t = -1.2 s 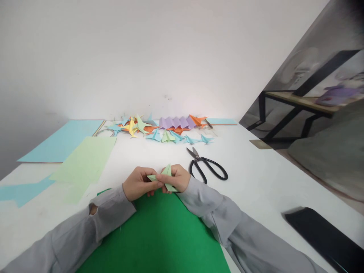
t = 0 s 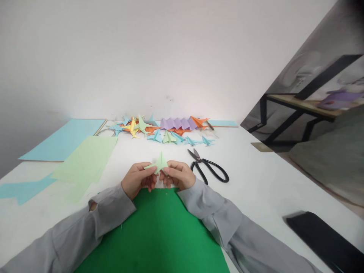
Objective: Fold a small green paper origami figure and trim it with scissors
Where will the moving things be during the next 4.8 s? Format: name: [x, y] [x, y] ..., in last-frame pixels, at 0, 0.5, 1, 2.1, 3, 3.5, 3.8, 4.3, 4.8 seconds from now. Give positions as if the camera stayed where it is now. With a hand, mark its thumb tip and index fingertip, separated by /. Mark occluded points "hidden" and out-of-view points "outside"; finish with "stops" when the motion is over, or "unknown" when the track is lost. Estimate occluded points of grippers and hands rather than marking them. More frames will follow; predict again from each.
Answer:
left hand: [158, 168]/[156, 177] [157, 162]/[158, 175] [160, 167]/[159, 178] [165, 177]/[160, 180] [160, 170]/[159, 179] [163, 173]/[159, 179] [161, 170]/[157, 176] [160, 168]/[159, 173] [160, 169]/[158, 157]

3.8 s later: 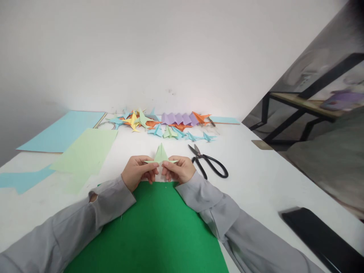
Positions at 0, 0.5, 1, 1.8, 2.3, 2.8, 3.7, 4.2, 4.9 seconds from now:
small green origami figure: [161, 156] [156, 159] [156, 159] [158, 160] [156, 160] [157, 161] [155, 164] [160, 160] [159, 157]
left hand: [161, 164]/[157, 169] [160, 162]/[159, 167] [160, 163]/[158, 151] [161, 164]/[161, 158] [162, 167]/[159, 159] [162, 164]/[158, 158] [162, 168]/[159, 162] [161, 162]/[159, 159] [159, 164]/[156, 148]
right hand: [162, 162]/[165, 166] [160, 163]/[159, 173] [161, 159]/[162, 170] [162, 156]/[163, 171] [161, 156]/[162, 172] [172, 148]/[165, 163] [158, 164]/[161, 171] [167, 153]/[165, 164] [160, 162]/[165, 164]

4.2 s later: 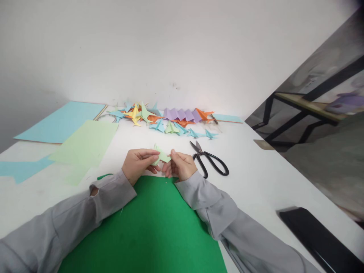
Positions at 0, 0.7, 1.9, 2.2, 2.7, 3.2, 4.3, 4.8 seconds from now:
left hand: [162, 157]/[161, 154] [160, 159]/[158, 143] [164, 160]/[165, 157] [166, 165]/[162, 163] [166, 166]/[162, 160] [162, 160]/[162, 158] [157, 154]/[152, 143] [156, 149]/[156, 145]
right hand: [169, 148]/[167, 159] [162, 157]/[167, 159] [162, 157]/[166, 162] [158, 164]/[164, 164] [158, 161]/[165, 165] [167, 151]/[165, 163] [162, 158]/[165, 166] [159, 164]/[162, 169]

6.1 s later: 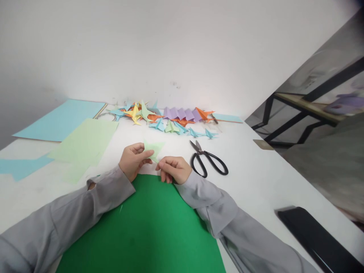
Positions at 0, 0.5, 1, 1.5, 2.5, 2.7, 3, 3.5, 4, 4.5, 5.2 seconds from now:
small green origami figure: [154, 151] [153, 152] [163, 174] [162, 162] [159, 150] [158, 149] [156, 149] [153, 153] [145, 150] [148, 153] [140, 143]
black scissors: [204, 155] [204, 155] [204, 155] [204, 155] [204, 155] [204, 155] [204, 155] [204, 155] [196, 158] [187, 160] [171, 184]
left hand: [156, 153]/[154, 150] [155, 151]/[153, 151] [165, 176]/[165, 152] [164, 163]/[158, 147] [160, 155]/[152, 149] [160, 153]/[151, 148] [160, 151]/[149, 148] [157, 156]/[145, 152] [149, 155]/[137, 152] [153, 158]/[141, 154] [144, 148]/[138, 150]
right hand: [157, 163]/[157, 170] [158, 170]/[158, 171] [157, 163]/[165, 169] [170, 147]/[169, 161] [153, 164]/[161, 169] [152, 162]/[158, 168] [152, 159]/[159, 168] [171, 150]/[167, 159] [195, 162]/[200, 157] [187, 164]/[192, 160] [168, 177]/[161, 171]

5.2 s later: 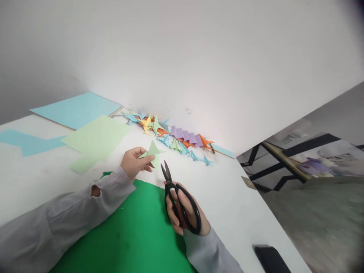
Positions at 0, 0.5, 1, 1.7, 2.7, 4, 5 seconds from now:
black scissors: [175, 196] [170, 198] stops
right hand: [176, 189]/[166, 182] [170, 194]/[161, 188] [167, 191]/[163, 195] [166, 191]/[160, 189] [165, 192]/[159, 188] [165, 193]/[159, 188] [163, 194]/[159, 188]

